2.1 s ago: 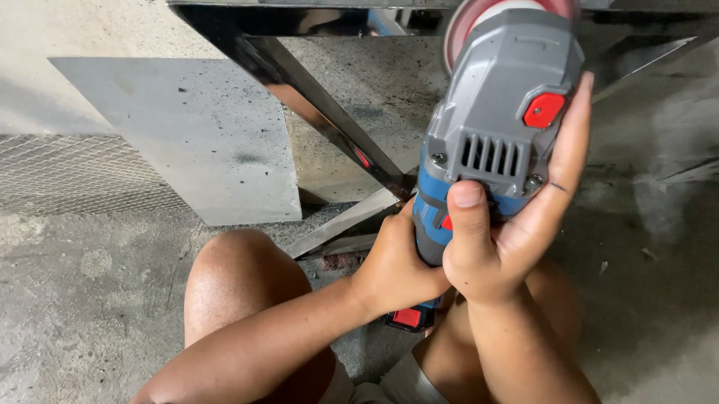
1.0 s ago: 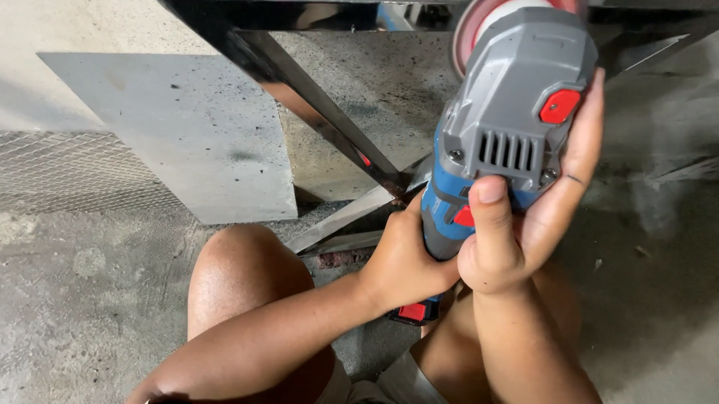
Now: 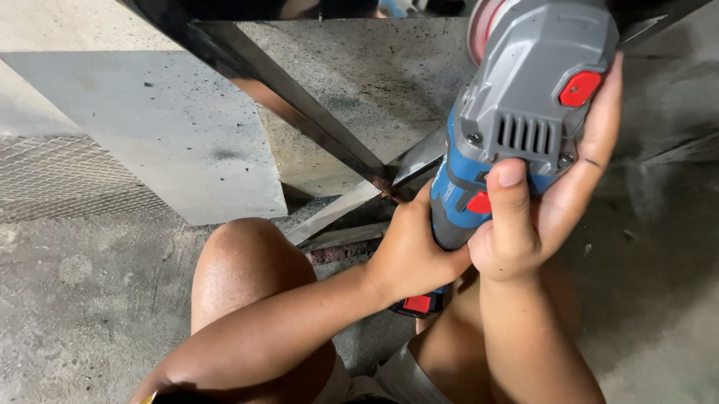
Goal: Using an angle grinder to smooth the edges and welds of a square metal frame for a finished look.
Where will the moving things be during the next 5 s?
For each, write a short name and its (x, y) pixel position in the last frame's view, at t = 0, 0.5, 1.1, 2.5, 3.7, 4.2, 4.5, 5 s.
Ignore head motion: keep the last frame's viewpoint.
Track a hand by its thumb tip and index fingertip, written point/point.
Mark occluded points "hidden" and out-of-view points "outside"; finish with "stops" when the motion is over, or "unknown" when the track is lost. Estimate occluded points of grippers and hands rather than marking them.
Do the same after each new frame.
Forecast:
grey and blue cordless angle grinder: (516, 137) (475, 143) (434, 147) (473, 148) (485, 149) (433, 153) (447, 151) (512, 161)
left hand: (485, 237)/(467, 186) (459, 240)/(445, 188) (438, 237)/(418, 207) (455, 244)/(441, 192) (466, 245)/(448, 198) (443, 241)/(426, 222) (445, 244)/(424, 197) (459, 255)/(448, 208)
right hand: (510, 167)/(617, 65) (462, 179)/(570, 65) (416, 187)/(512, 57) (459, 184)/(562, 73) (477, 184)/(573, 79) (423, 195)/(506, 66) (437, 191)/(522, 66) (445, 208)/(608, 122)

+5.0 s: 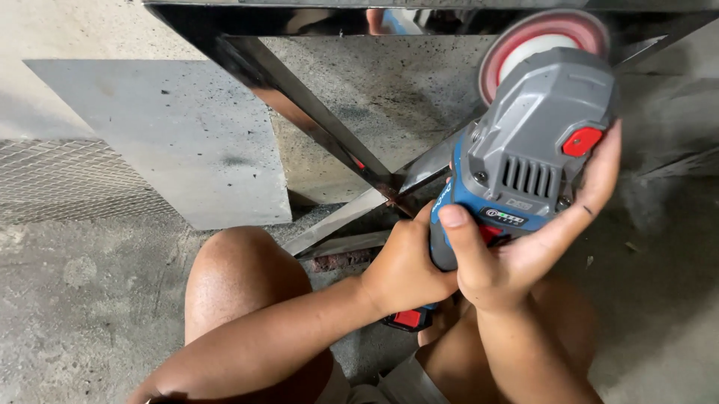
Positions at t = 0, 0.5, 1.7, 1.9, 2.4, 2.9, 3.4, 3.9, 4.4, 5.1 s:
grey and blue cordless angle grinder: (521, 171) (506, 173) (454, 160) (469, 158) (446, 158) (466, 153) (443, 158) (485, 156) (474, 155) (467, 151)
left hand: (467, 262)/(456, 216) (456, 262)/(461, 215) (440, 250)/(445, 213) (439, 254)/(443, 205) (435, 246)/(436, 222) (430, 251)/(428, 201) (436, 241)/(441, 212) (451, 251)/(448, 202) (444, 250)/(446, 188) (433, 252)/(426, 209)
right hand: (459, 214)/(615, 134) (431, 191)/(588, 146) (387, 188)/(534, 111) (404, 184)/(561, 115) (380, 188)/(536, 104) (393, 179)/(564, 109) (377, 191)/(545, 101) (415, 181)/(590, 117) (404, 183)/(574, 115) (387, 183)/(563, 107)

